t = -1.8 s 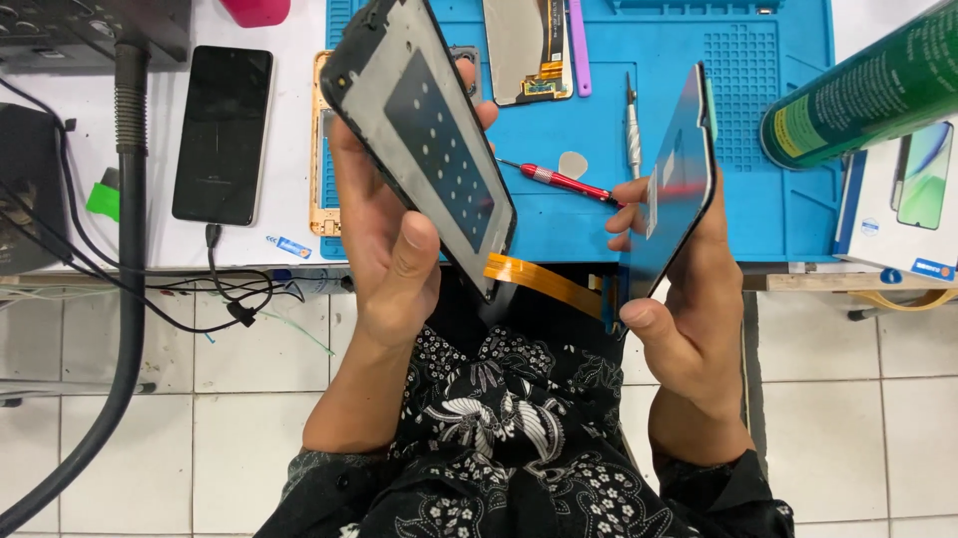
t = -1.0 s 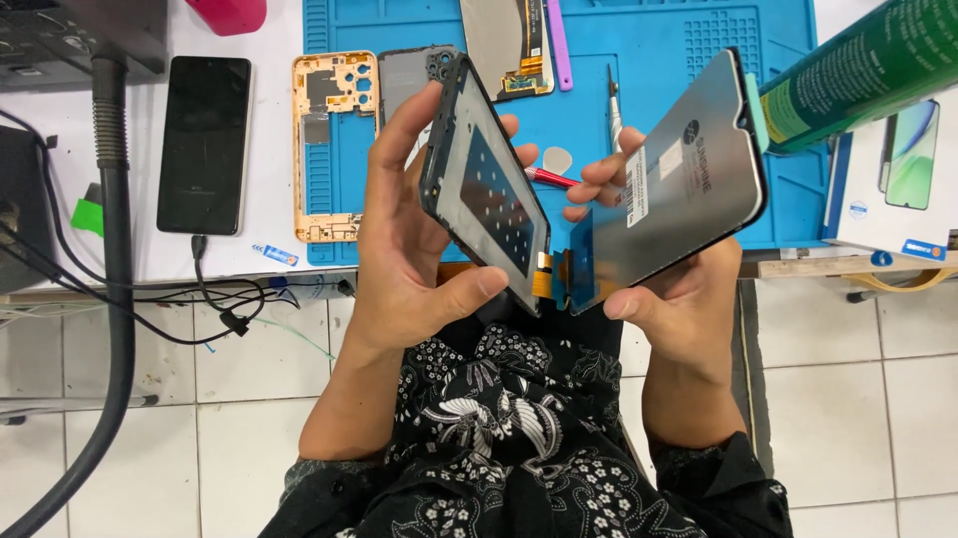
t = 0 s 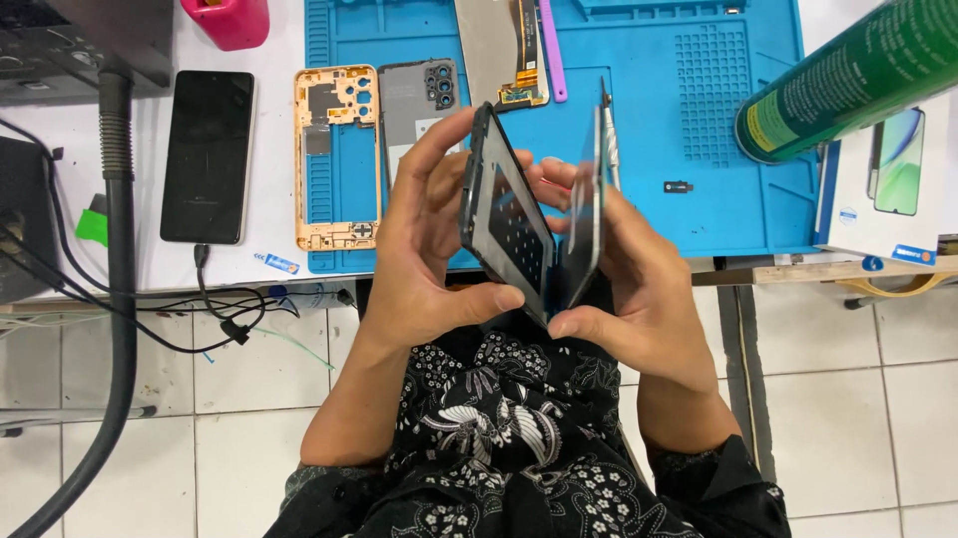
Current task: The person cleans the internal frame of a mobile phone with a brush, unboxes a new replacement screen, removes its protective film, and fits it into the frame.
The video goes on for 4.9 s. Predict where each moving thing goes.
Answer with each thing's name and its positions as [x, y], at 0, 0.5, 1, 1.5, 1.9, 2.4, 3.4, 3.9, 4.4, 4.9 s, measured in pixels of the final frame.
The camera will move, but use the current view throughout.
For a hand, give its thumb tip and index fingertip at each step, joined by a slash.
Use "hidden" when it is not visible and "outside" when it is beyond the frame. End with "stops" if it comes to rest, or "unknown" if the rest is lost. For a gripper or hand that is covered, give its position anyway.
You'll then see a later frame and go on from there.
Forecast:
black phone chassis with battery and circuit boards: [506, 214] [503, 224] [486, 222] [424, 245] [419, 242] [413, 234] hidden hidden [503, 209] [535, 206]
black replacement screen with blue lettering: [581, 217] [564, 220] [514, 223] [434, 248] [422, 240] [415, 232] [505, 178] [510, 191] [511, 208] [542, 200]
left hand: [521, 297]/[467, 119] [519, 300]/[508, 147] [526, 314]/[526, 174] [445, 302]/[476, 168] [411, 272]/[450, 117] [356, 321]/[420, 136] [501, 237]/[479, 149] [514, 211]/[497, 209] [514, 227]/[505, 207] [559, 257]/[529, 205]
right hand: [555, 332]/[565, 167] [545, 332]/[561, 176] [513, 343]/[538, 189] [573, 284]/[540, 213] [551, 320]/[511, 323] [539, 316]/[505, 317] [576, 282]/[556, 297] [564, 291]/[550, 306] [557, 293]/[597, 245] [531, 278]/[564, 240]

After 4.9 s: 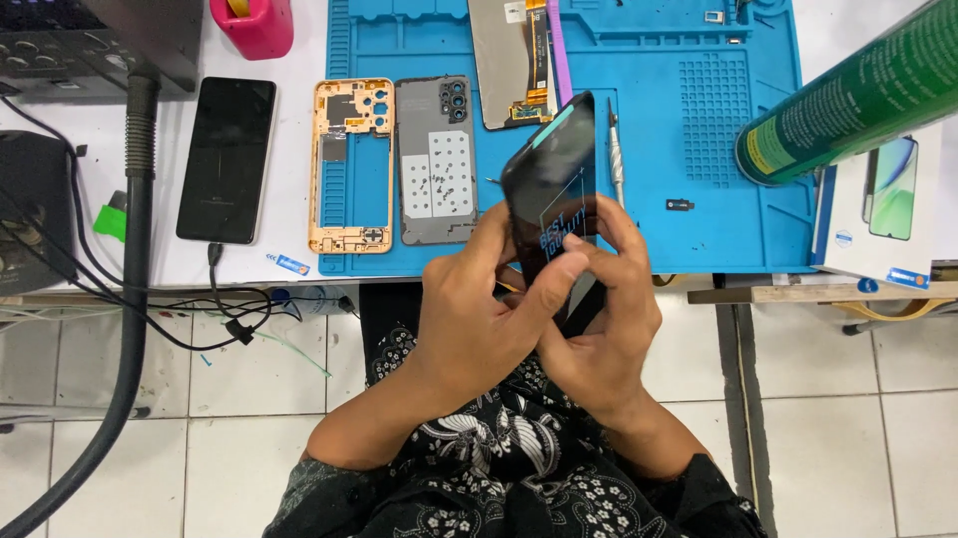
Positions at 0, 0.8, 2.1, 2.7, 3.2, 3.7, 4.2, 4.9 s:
black phone chassis with battery and circuit boards: [547, 212] [589, 211] [552, 251] [552, 262] [549, 274] [539, 282] [526, 288] [527, 283]
left hand: [569, 259]/[541, 211] [592, 318]/[495, 146] [582, 244]/[579, 233] [581, 259]/[585, 253] [576, 273]/[577, 272] [570, 277]/[563, 273] [557, 289]/[550, 277] [555, 273]/[555, 267]
right hand: [540, 281]/[573, 245] [657, 260]/[580, 213] [626, 292]/[560, 254] [631, 307]/[561, 267] [630, 317]/[544, 272] [611, 323]/[539, 263] [595, 331]/[533, 266] [584, 289]/[581, 248]

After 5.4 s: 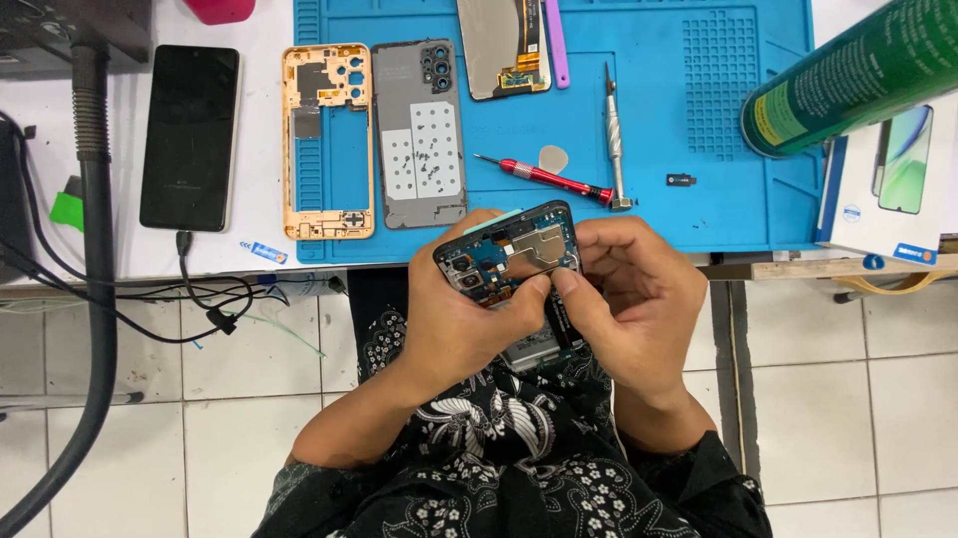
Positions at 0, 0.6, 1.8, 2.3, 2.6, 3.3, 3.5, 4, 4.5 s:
black phone chassis with battery and circuit boards: [516, 284] [521, 287] [544, 279] [540, 284] stops
left hand: [551, 273]/[538, 266] [554, 285]/[541, 273] [558, 281]/[544, 252] [553, 292]/[538, 266] [553, 293]/[540, 270] [554, 292]/[533, 284] [556, 290]/[535, 279] [565, 280]/[540, 264] [561, 287]/[530, 262]
right hand: [552, 263]/[564, 236] [560, 272]/[572, 243] [580, 269]/[599, 240] [567, 286]/[589, 263] [571, 288]/[591, 263] [574, 285]/[590, 268] [576, 285]/[590, 260] [583, 281]/[586, 254] [585, 283]/[594, 257]

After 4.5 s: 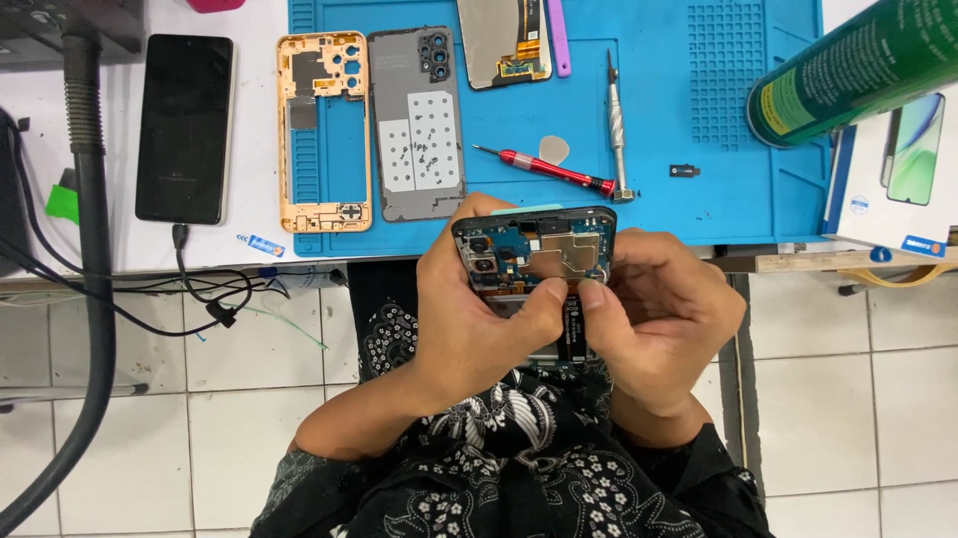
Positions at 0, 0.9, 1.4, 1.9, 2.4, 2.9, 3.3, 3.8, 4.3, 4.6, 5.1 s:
black phone chassis with battery and circuit boards: [539, 282] [551, 296] [547, 270] [545, 269] [547, 276] [542, 197] [569, 160] [548, 278] [541, 293] stops
left hand: [561, 283]/[529, 257] [546, 249]/[546, 203] [529, 250]/[520, 220] [528, 259]/[516, 232] [528, 272]/[537, 233] [471, 194]/[455, 154] [514, 224]/[476, 191] [521, 245]/[502, 154] [532, 256]/[527, 182] [530, 250]/[530, 208] [532, 248]/[534, 220]
right hand: [586, 279]/[595, 252] [563, 250]/[554, 224] [555, 246]/[551, 256] [550, 255]/[555, 262] [559, 255]/[564, 267] [683, 213]/[642, 158] [620, 164]/[621, 126] [564, 239]/[558, 209] [554, 275]/[548, 259] [552, 281]/[546, 261] [551, 283]/[552, 279]

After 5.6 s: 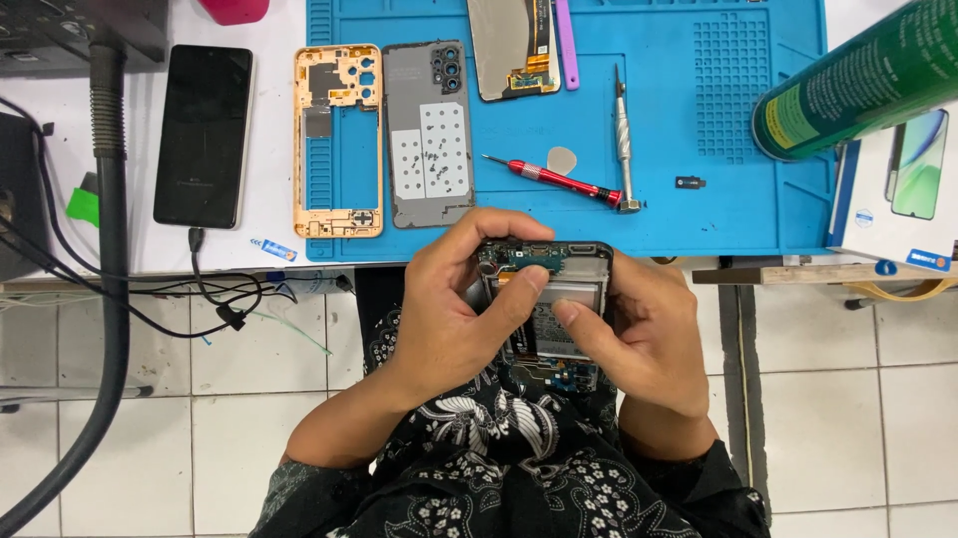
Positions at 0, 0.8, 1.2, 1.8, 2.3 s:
black phone chassis with battery and circuit boards: [548, 314] [549, 321] [537, 209] [584, 281] [579, 295]
left hand: [540, 268]/[543, 239] [548, 269]/[551, 250] [426, 186]/[419, 167] [501, 266]/[517, 234] [566, 282]/[571, 260]
right hand: [559, 301]/[557, 287] [557, 301]/[560, 298] [696, 277]/[612, 209] [638, 244]/[636, 270] [606, 266]/[631, 308]

